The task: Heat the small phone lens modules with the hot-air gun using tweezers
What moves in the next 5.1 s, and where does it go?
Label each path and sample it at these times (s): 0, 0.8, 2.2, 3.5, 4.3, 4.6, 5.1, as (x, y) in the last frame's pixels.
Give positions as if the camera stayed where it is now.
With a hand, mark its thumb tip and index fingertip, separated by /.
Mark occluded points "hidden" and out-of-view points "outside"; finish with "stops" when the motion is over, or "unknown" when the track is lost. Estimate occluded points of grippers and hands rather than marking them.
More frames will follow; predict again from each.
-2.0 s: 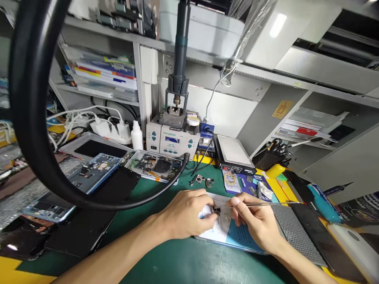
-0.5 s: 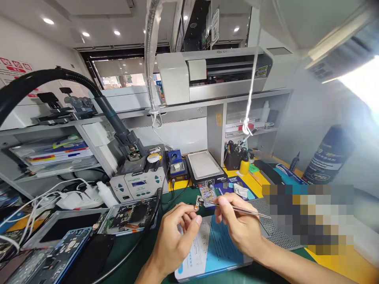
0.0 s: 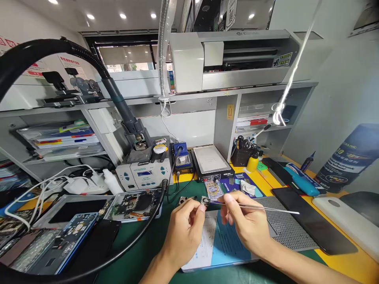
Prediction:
metal tweezers: (252, 207) (235, 194) (226, 200) stops
small phone lens module: (205, 202) (202, 204) (204, 211) (203, 212) stops
left hand: (204, 206)/(204, 219) (197, 205)/(197, 218) (198, 206)/(197, 220) (198, 206)/(195, 221) (198, 206)/(194, 221) (199, 205)/(194, 221) (202, 206)/(191, 223)
right hand: (224, 196)/(220, 209) (220, 185)/(216, 197) (217, 192)/(218, 202) (217, 187)/(216, 202) (216, 184)/(213, 198) stops

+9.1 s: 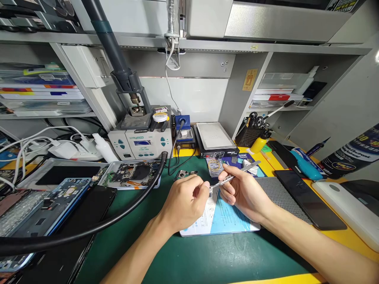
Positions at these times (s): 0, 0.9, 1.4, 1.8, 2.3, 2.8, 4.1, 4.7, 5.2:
metal tweezers: (234, 175) (234, 175) (232, 176) (233, 176) (237, 174) (248, 167) (244, 162) (245, 163) (247, 176)
small phone lens module: (210, 191) (210, 191) (212, 194) (211, 192) (210, 190) (209, 188) (205, 186) (201, 188) (200, 184)
left hand: (205, 183)/(195, 198) (206, 183)/(195, 198) (207, 188)/(198, 200) (206, 186)/(196, 199) (206, 181)/(196, 197) (207, 180)/(195, 196) (209, 184)/(196, 198) (205, 184)/(190, 198) (203, 183)/(198, 182)
right hand: (223, 165)/(220, 178) (223, 164)/(220, 178) (222, 165)/(220, 179) (222, 164)/(220, 179) (224, 164)/(220, 177) (237, 154)/(230, 167) (234, 150)/(228, 160) (231, 152)/(225, 161) (233, 171)/(225, 163)

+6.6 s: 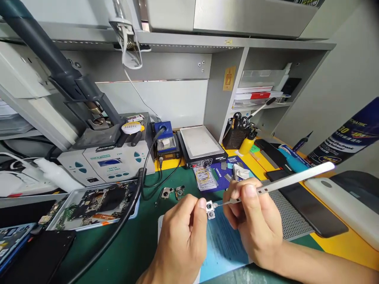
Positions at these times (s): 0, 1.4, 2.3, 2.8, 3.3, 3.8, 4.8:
metal tweezers: (266, 189) (260, 187) (264, 203) (262, 213) (251, 225) (249, 219) (238, 198)
small phone lens module: (210, 209) (210, 211) (209, 210) (207, 209) (204, 207) (202, 205) (200, 204)
left hand: (203, 204)/(198, 228) (204, 204)/(198, 229) (200, 200)/(194, 225) (200, 198)/(193, 223) (196, 197)/(192, 222) (193, 195)/(189, 220) (190, 193)/(187, 219)
right hand: (246, 185)/(234, 201) (240, 187)/(230, 204) (241, 202)/(227, 213) (243, 207)/(228, 212) (233, 220)/(220, 221) (230, 210)/(219, 213) (219, 195)/(217, 205)

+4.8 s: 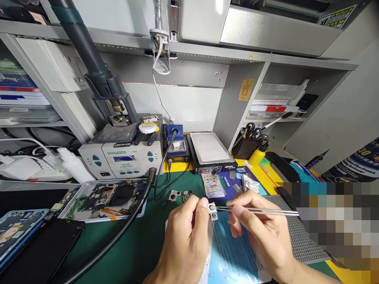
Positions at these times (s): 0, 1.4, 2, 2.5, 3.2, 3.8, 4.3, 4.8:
metal tweezers: (255, 211) (254, 196) (262, 203) (269, 207) (255, 203) (254, 191) (326, 195) (377, 270)
small phone lens module: (213, 211) (214, 211) (217, 212) (215, 212) (213, 209) (214, 209) (212, 227) (203, 223)
left hand: (204, 199)/(198, 225) (205, 199)/(199, 225) (205, 208)/(206, 230) (206, 206)/(205, 230) (204, 202)/(199, 226) (203, 201)/(199, 224) (203, 208)/(196, 233) (206, 214)/(198, 212)
right hand: (234, 204)/(230, 214) (234, 189)/(232, 216) (247, 193)/(243, 221) (241, 199)/(239, 228) (234, 194)/(234, 227) (240, 183)/(245, 214) (283, 172)/(272, 177) (342, 243)/(309, 225)

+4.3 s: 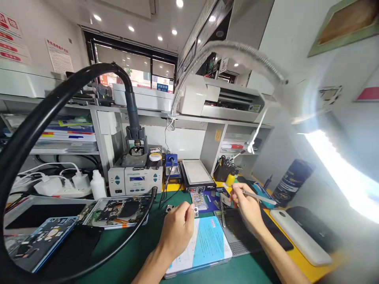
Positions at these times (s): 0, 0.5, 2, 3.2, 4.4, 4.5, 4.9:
metal tweezers: (252, 196) (270, 229) (245, 213) (225, 194) hidden hidden hidden
small phone lens module: (195, 211) (191, 214) (190, 213) (187, 237) (177, 249) stops
left hand: (191, 205)/(187, 221) (193, 212)/(188, 213) (193, 216)/(188, 213) (190, 226)/(179, 238) outside outside unknown
right hand: (232, 184)/(231, 189) (254, 216)/(249, 216) (240, 220)/(243, 215) (223, 197)/(225, 191) outside outside outside

